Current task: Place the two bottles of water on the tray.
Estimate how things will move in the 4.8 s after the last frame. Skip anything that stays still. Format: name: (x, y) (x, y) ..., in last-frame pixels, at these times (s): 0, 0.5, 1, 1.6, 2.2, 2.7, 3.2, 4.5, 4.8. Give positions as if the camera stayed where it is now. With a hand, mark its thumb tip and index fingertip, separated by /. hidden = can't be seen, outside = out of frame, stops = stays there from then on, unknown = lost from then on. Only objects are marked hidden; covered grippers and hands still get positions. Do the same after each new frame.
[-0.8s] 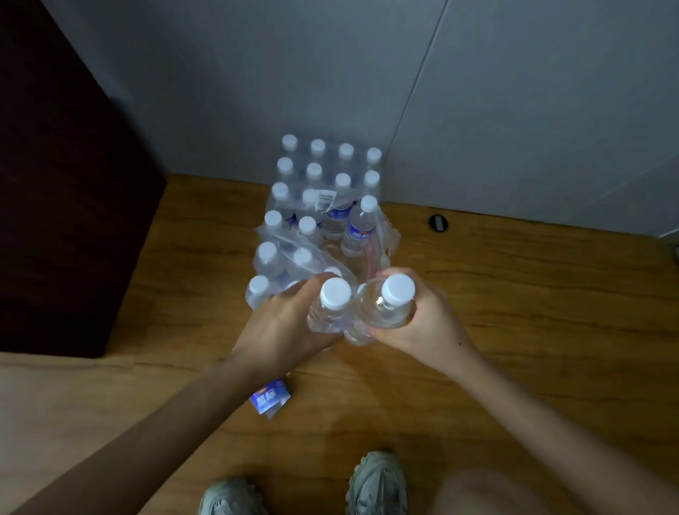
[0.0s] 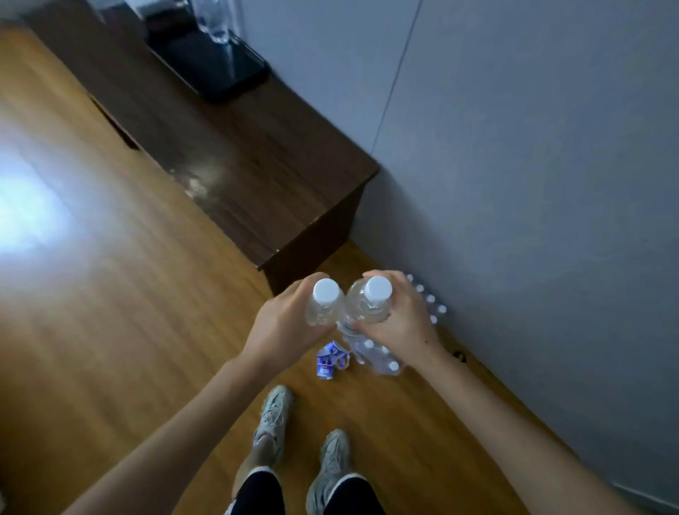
clear water bottle with white cap: (325, 305) outside outside outside outside outside outside outside outside
clear water bottle with white cap: (369, 303) outside outside outside outside outside outside (118, 7) outside
left hand: (343, 325)/(333, 284) outside outside outside outside outside outside (105, 6)/outside outside
right hand: (344, 321)/(361, 276) outside outside outside outside outside outside (109, 17)/(130, 7) outside

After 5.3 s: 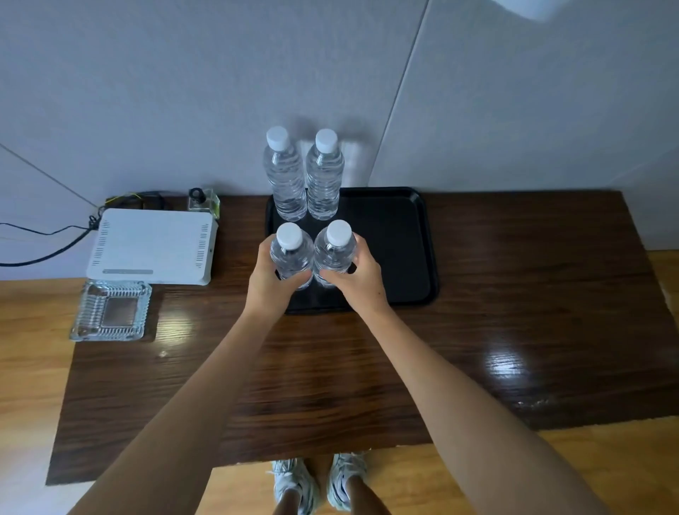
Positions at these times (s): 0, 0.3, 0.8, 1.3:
clear water bottle with white cap: (292, 253) (288, 236) (290, 202) (285, 206)
clear water bottle with white cap: (335, 251) (330, 234) (329, 201) (328, 207)
left hand: (310, 273)/(284, 235) (307, 257)/(282, 220) (307, 222)/(282, 189) (294, 249)/(273, 210)
right hand: (318, 269)/(338, 235) (315, 255)/(334, 222) (314, 224)/(332, 193) (331, 251)/(358, 215)

